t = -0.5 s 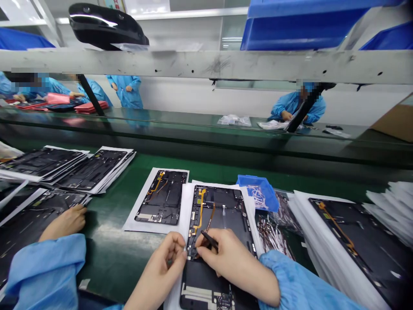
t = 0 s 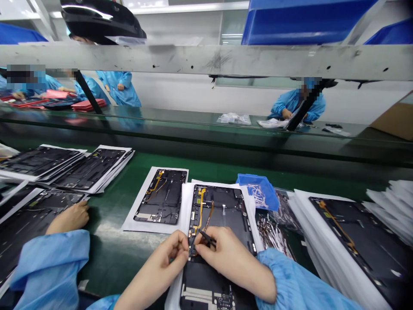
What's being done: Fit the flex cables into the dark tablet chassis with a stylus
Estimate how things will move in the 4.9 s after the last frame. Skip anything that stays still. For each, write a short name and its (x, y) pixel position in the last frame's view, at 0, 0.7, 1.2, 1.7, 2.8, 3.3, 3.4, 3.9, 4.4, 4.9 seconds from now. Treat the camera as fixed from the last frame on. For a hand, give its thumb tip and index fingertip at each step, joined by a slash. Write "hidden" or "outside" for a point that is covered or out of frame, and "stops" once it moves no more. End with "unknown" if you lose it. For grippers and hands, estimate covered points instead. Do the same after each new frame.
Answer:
black stylus tool: (208, 238) (206, 236) (205, 236) (205, 237) (203, 242) (204, 245) (204, 245) (204, 250) (204, 250) (195, 260)
thin brown flex cable: (208, 220) (207, 221) (206, 221) (207, 221) (206, 221) (204, 223) (204, 223) (202, 227) (205, 225) (166, 265)
left hand: (189, 248)/(185, 255) (193, 248)/(184, 254) (192, 246)/(184, 254) (191, 247)/(185, 255) (191, 247)/(184, 254) (191, 246)/(185, 254) (192, 246)/(185, 253) (191, 246)/(186, 252) (186, 248)/(186, 256) (167, 243)/(184, 263)
right hand: (201, 245)/(195, 249) (201, 246)/(195, 250) (201, 245)/(195, 249) (200, 245)/(195, 249) (196, 251)/(193, 248) (198, 251)/(193, 251) (198, 251)/(193, 251) (197, 251)/(192, 254) (197, 250)/(191, 253) (204, 268)/(184, 259)

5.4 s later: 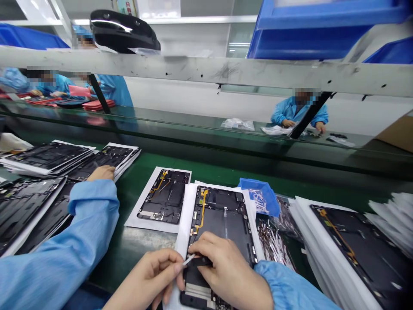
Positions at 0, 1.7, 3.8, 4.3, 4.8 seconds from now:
black stylus tool: (201, 260) (236, 230) hidden (215, 234) (214, 234)
thin brown flex cable: (188, 260) hidden (200, 241) stops
right hand: (202, 263)/(187, 257) (228, 223)/(217, 213) (243, 207)/(240, 204) (208, 231)/(201, 232) (208, 231)/(202, 233)

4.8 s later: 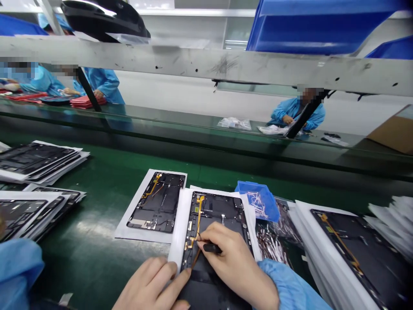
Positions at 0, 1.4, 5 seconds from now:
black stylus tool: (211, 248) (207, 255) (215, 267)
thin brown flex cable: (196, 256) (198, 254) (204, 239)
right hand: (204, 245)/(197, 247) (210, 248)/(197, 244) (227, 250)/(203, 234)

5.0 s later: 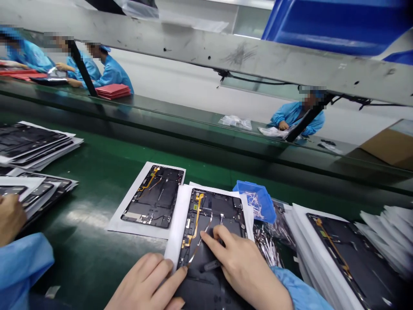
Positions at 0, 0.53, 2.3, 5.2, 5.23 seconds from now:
black stylus tool: (212, 265) (217, 269) hidden (325, 271) (319, 270)
thin brown flex cable: (202, 237) (201, 238) (149, 190) stops
dark tablet chassis on white foam sheet: (214, 246) (214, 246) (214, 236) (156, 197) (156, 197)
right hand: (225, 250)/(201, 232) (229, 253)/(200, 236) (248, 256)/(242, 237) (297, 254)/(273, 252) (289, 257)/(267, 256)

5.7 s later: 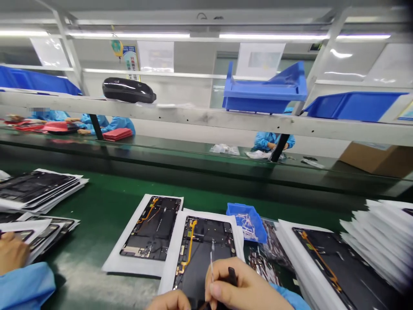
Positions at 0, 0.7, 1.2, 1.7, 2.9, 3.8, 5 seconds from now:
black stylus tool: (232, 277) (243, 257) (225, 293) (223, 291) (215, 293) (213, 294) (216, 289)
thin brown flex cable: (212, 269) (200, 261) (197, 260) (199, 260) (201, 269) (199, 267) (191, 263)
right hand: (209, 289)/(211, 305) (249, 235)/(231, 233) (200, 282)/(199, 294) (196, 282)/(191, 288) (189, 287)/(183, 296) (188, 287)/(182, 301) (189, 281)/(186, 295)

